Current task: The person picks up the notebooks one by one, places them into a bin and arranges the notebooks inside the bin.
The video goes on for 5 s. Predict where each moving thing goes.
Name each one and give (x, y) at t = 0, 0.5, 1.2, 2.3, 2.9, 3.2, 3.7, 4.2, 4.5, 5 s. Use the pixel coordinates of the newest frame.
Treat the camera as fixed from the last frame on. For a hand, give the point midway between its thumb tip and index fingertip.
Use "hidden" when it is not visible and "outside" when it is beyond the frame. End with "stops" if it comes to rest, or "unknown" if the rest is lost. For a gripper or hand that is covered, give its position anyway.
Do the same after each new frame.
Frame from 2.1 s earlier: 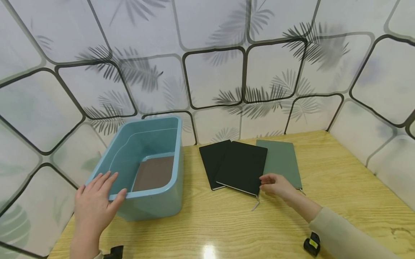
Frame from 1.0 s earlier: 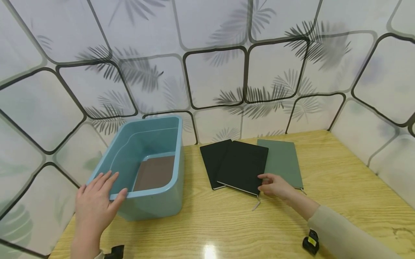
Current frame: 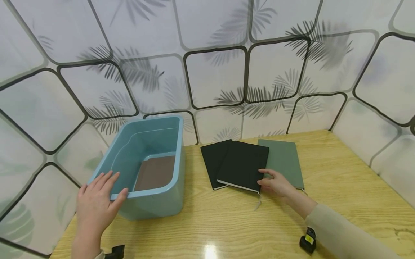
black notebook: (244, 166) (243, 165) (243, 164) (245, 163) (245, 162) (244, 160) (245, 158) (242, 156) (240, 156) (237, 156)
right hand: (258, 175) (260, 170) (259, 167) (262, 165) (262, 165) (262, 164) (263, 163) (262, 160) (260, 160) (257, 160)

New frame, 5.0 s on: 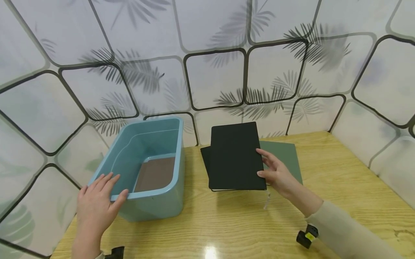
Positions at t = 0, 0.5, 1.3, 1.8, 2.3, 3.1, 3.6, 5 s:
black notebook: (236, 156) (232, 156) (223, 148) (214, 141) (206, 137) (185, 131) (176, 132) (156, 141)
right hand: (256, 160) (253, 160) (246, 151) (237, 145) (231, 141) (209, 133) (199, 133) (173, 140)

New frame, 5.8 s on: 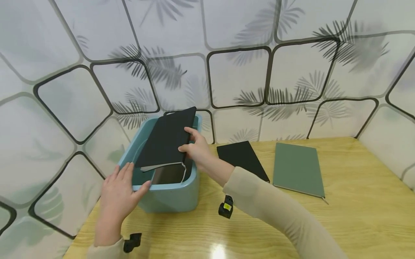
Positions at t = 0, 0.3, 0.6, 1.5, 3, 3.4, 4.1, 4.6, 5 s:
black notebook: (170, 138) (167, 141) (164, 142) (175, 169) stops
right hand: (182, 137) (179, 139) (175, 140) (179, 140) (211, 144) (221, 146) (226, 153) (232, 158) (245, 162)

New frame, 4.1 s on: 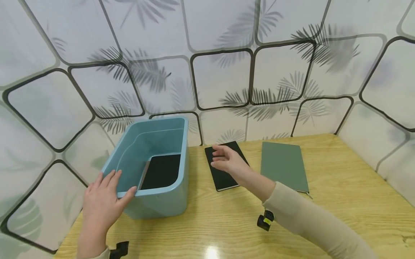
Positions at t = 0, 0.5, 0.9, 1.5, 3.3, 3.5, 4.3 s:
right hand: (212, 154) (219, 158) (231, 162) (246, 165) (278, 175) (283, 175) (295, 176)

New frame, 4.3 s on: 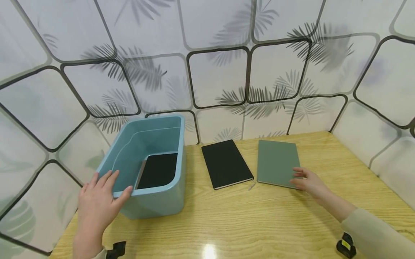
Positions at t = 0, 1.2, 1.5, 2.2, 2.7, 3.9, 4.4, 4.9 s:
right hand: (291, 174) (297, 172) (297, 173) (295, 173) (296, 172) (291, 163) (290, 163) (294, 160)

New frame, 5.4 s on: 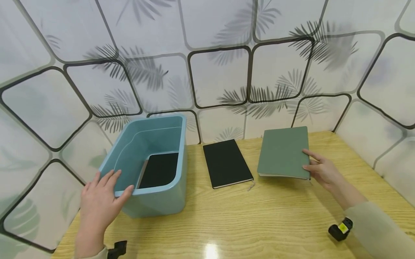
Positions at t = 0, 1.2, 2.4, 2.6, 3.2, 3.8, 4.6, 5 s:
green notebook: (285, 153) (270, 142) (235, 138) (230, 136) (208, 136) (185, 138) (166, 149) (162, 149)
right hand: (301, 158) (292, 149) (257, 141) (253, 139) (232, 139) (208, 139) (185, 147) (176, 146)

